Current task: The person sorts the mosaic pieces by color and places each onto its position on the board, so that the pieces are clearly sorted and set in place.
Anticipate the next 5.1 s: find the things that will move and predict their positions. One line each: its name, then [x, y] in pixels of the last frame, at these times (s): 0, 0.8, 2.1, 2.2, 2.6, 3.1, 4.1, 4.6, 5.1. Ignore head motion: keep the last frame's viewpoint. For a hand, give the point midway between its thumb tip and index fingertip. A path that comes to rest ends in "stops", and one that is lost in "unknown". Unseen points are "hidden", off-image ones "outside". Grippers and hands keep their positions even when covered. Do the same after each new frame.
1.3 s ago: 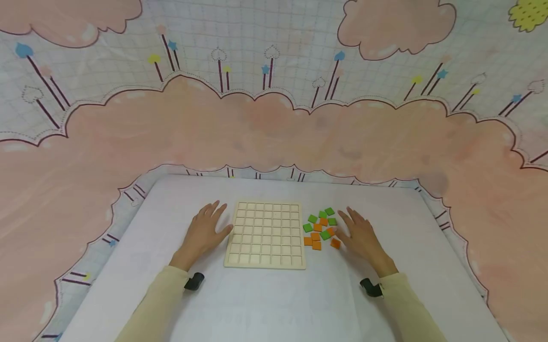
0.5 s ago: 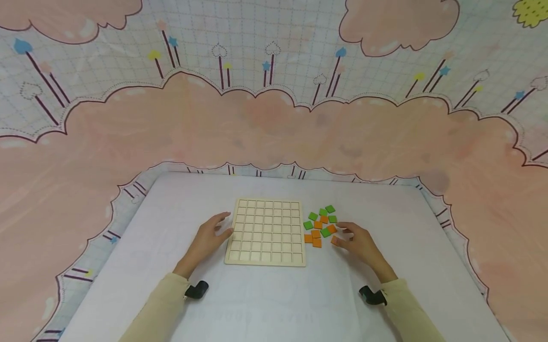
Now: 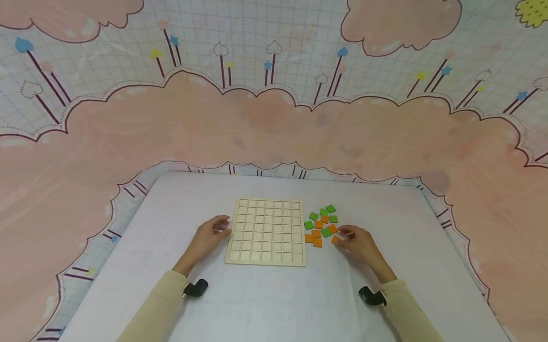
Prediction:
orange square mosaic tile: [336, 240] [336, 241] [326, 232] [324, 232] [316, 229] [300, 227] [276, 225] [262, 225] [251, 225]
right hand: [332, 235] [332, 241] [322, 230] [320, 230] [312, 226] [297, 226] [273, 223] [258, 224] [247, 223]

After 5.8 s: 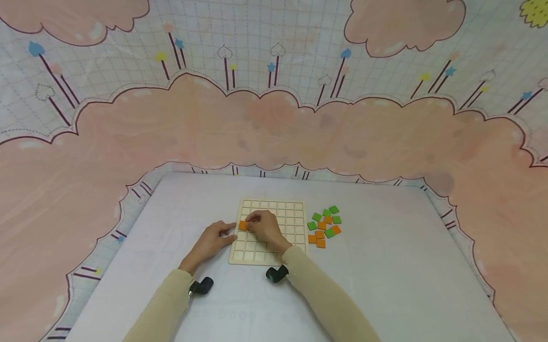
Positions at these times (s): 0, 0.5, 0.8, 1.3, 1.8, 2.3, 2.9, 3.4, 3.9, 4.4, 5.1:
right hand: [241, 223] [240, 223] [240, 223] [239, 224] [240, 224] [247, 226] [260, 230] [271, 233] [284, 234] [298, 233] [311, 233]

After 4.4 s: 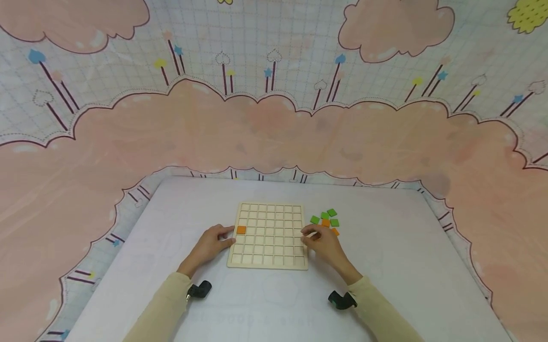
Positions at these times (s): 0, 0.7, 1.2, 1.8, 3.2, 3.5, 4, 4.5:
orange square mosaic tile: [319, 246] [319, 246] [319, 246] [319, 246] [319, 246] [319, 246] [316, 240] [308, 234]
right hand: [296, 236] [309, 236] [315, 239] [316, 244] [316, 246] [316, 245] [312, 239] [304, 233]

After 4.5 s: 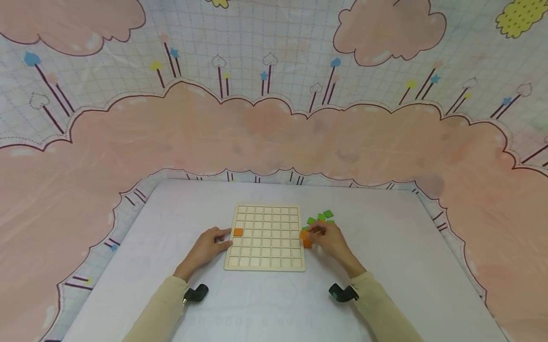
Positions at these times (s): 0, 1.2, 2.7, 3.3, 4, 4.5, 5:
orange square mosaic tile: [305, 236] [277, 229] [255, 230] [250, 231] stops
right hand: [301, 234] [274, 228] [253, 228] [247, 228] stops

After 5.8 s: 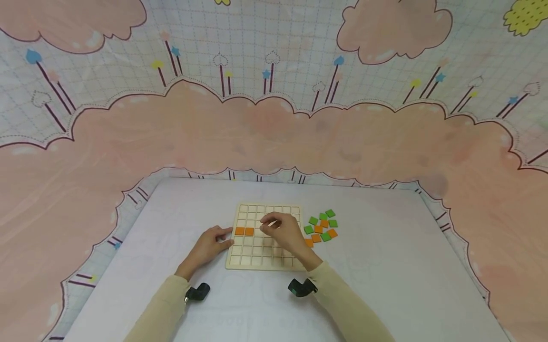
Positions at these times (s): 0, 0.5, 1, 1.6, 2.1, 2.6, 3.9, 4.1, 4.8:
right hand: [255, 226] [265, 226] [278, 228] [290, 228] [300, 228] [309, 229] [313, 238] stops

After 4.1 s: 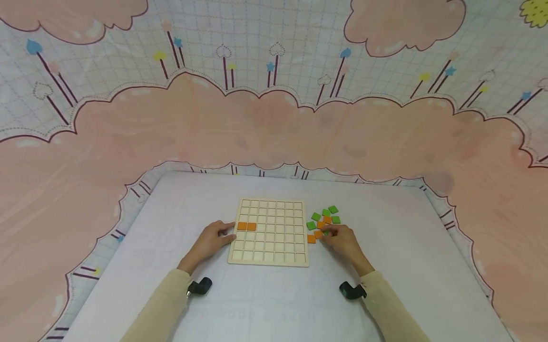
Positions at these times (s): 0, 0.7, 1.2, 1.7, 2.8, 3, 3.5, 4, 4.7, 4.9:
orange square mosaic tile: [319, 235] [321, 237] [322, 239] [320, 234] [298, 226] [292, 227] [282, 226] [274, 226] [263, 228] [262, 228]
right hand: [316, 235] [316, 237] [318, 239] [316, 234] [294, 226] [288, 225] [278, 224] [270, 224] [260, 225] [259, 225]

